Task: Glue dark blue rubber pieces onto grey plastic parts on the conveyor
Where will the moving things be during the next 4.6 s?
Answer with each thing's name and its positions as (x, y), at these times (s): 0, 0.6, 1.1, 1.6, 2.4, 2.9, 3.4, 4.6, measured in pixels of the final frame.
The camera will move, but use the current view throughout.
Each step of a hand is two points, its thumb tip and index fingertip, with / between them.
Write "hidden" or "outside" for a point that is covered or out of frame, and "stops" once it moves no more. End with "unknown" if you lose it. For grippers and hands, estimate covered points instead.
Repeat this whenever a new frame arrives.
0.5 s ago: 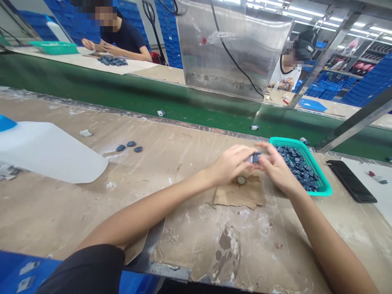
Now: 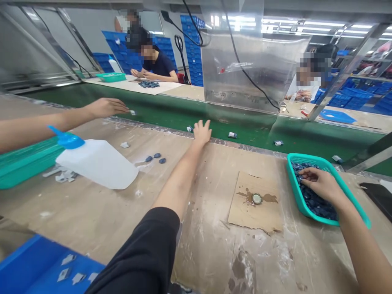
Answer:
grey plastic part: (189, 129) (218, 135) (243, 168) (257, 181) (264, 181) (249, 144) (239, 139) (239, 139)
grey plastic part: (132, 113) (132, 113) (132, 113) (132, 113) (132, 113) (132, 113) (132, 113) (207, 135)
dark blue rubber piece: hidden (265, 189) (258, 198) (268, 179) (267, 179) (250, 144) (242, 140) (242, 140)
left hand: (212, 131)/(210, 123) (220, 136)/(222, 129) (248, 168)/(249, 161) (259, 186)/(262, 180) (262, 186)/(263, 179) (244, 148)/(249, 142) (221, 138)/(221, 126) (205, 134)/(206, 132)
right hand: (301, 179)/(299, 176) (269, 190)/(266, 185) (259, 199)/(257, 195) (270, 181)/(280, 179) (263, 185)/(275, 188) (303, 177)/(301, 171) (312, 183)/(310, 182) (308, 175)/(303, 171)

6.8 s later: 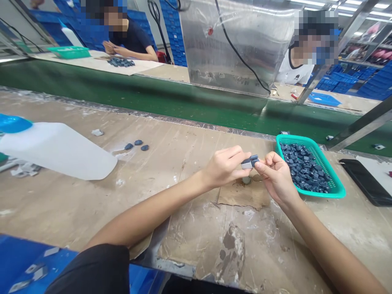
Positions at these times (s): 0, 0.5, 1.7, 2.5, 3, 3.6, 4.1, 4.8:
grey plastic part: (247, 163) (250, 161) (239, 138) (231, 120) stops
dark blue rubber piece: (255, 161) (257, 159) (242, 140) (234, 121) stops
left hand: (251, 165)/(250, 158) (254, 166)/(255, 157) (237, 142)/(241, 138) (218, 127)/(218, 121) (217, 128)/(220, 125) stops
right hand: (256, 163)/(270, 166) (261, 162)/(269, 162) (286, 148)/(284, 138) (294, 159)/(290, 155) (288, 158)/(286, 156) stops

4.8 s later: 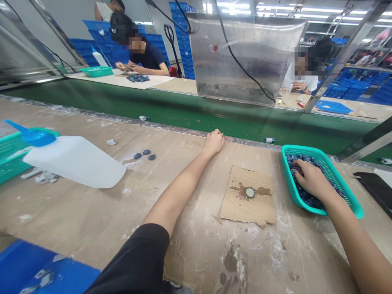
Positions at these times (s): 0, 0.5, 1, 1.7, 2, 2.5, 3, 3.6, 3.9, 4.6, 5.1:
grey plastic part: (143, 118) (143, 118) (143, 118) (143, 118) (143, 118) (143, 118) (143, 118) (143, 118) (201, 127) hidden (222, 181)
dark blue rubber piece: hidden hidden hidden hidden hidden hidden hidden hidden hidden (242, 199) (248, 194)
left hand: (222, 137)/(223, 137) (223, 137)/(223, 137) (222, 137)/(224, 138) (222, 137)/(224, 138) (222, 137)/(224, 138) (222, 137)/(224, 138) (222, 137)/(224, 138) (218, 134)/(220, 125) (197, 133)/(204, 127) (243, 151)/(247, 146) (249, 165)/(252, 153)
right hand: (294, 170)/(290, 167) (294, 170)/(291, 167) (294, 170)/(290, 167) (294, 169)/(290, 166) (295, 169)/(290, 166) (295, 169)/(290, 167) (295, 170)/(290, 166) (298, 168)/(295, 165) (302, 166)/(297, 162) (256, 192)/(252, 195) (260, 188)/(260, 190)

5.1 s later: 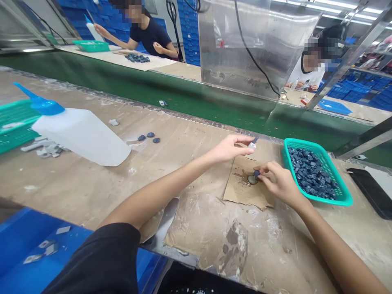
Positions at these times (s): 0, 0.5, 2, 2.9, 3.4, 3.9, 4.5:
grey plastic part: (253, 145) (264, 161) (281, 189) (241, 120) (252, 124) stops
grey plastic part: (162, 103) (162, 103) (162, 103) (162, 103) (217, 113) (246, 146) (241, 155)
dark blue rubber piece: (257, 174) (275, 160) (288, 190) (243, 121) (255, 125) stops
dark blue rubber piece: hidden hidden hidden hidden hidden (295, 160) (270, 167)
left hand: (254, 152)/(258, 142) (263, 170)/(263, 159) (277, 188)/(289, 181) (232, 130)/(233, 126) (213, 121)/(218, 116) (241, 152)/(244, 145) (247, 155)/(257, 153)
right hand: (261, 175)/(262, 176) (276, 163)/(289, 161) (292, 190)/(276, 170) (304, 167)/(297, 162) (300, 167)/(292, 165) (295, 162)/(295, 156) (274, 169)/(272, 165)

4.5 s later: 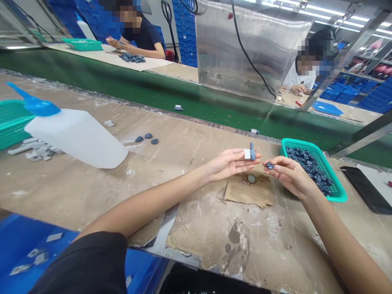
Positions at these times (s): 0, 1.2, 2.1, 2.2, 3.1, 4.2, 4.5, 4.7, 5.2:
grey plastic part: (250, 153) (250, 168) (257, 169) (259, 168) (254, 168) (255, 165) (266, 168) (273, 170) (273, 131)
dark blue rubber piece: (269, 166) (260, 167) (265, 168) (264, 169) (261, 168) (262, 166) (271, 166) (280, 167) (279, 129)
left hand: (247, 154)/(256, 152) (255, 180)/(251, 169) (255, 177)/(256, 170) (255, 177)/(255, 170) (254, 178)/(259, 171) (257, 184)/(263, 176) (259, 181)/(270, 174) (262, 183)/(273, 177) (264, 139)/(265, 135)
right hand: (273, 167)/(271, 164) (263, 169)/(275, 169) (262, 173)/(276, 177) (262, 174)/(277, 177) (259, 182)/(258, 177) (257, 183)/(264, 182) (264, 183)/(254, 172) (271, 187)/(254, 166) (299, 153)/(295, 138)

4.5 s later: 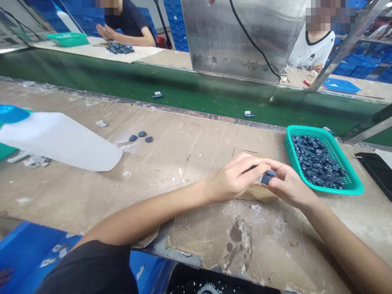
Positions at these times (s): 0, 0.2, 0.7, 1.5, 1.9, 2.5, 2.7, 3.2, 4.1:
grey plastic part: (262, 177) (271, 181) (276, 118) (255, 108) stops
grey plastic part: (249, 114) (249, 114) (249, 114) (261, 117) (208, 124) (223, 146) (225, 149) (233, 152) (259, 147)
dark blue rubber piece: (268, 177) hidden (284, 115) (259, 107) stops
dark blue rubber piece: hidden hidden hidden hidden (272, 152) (254, 173) (253, 172) (260, 151) (261, 146)
left hand: (260, 179)/(273, 171) (263, 182)/(276, 174) (267, 127)/(268, 123) (253, 120)/(260, 121) (225, 129)/(228, 122) (247, 148)/(249, 145) (248, 154)/(252, 148) (250, 156)/(256, 147) (254, 148)/(259, 141)
right hand: (266, 182)/(255, 167) (274, 187)/(254, 160) (308, 142)/(304, 124) (323, 139)/(322, 136) (272, 153)/(270, 147) (257, 172)/(254, 172) (257, 172)/(253, 173) (263, 150)/(272, 142) (269, 146)/(273, 142)

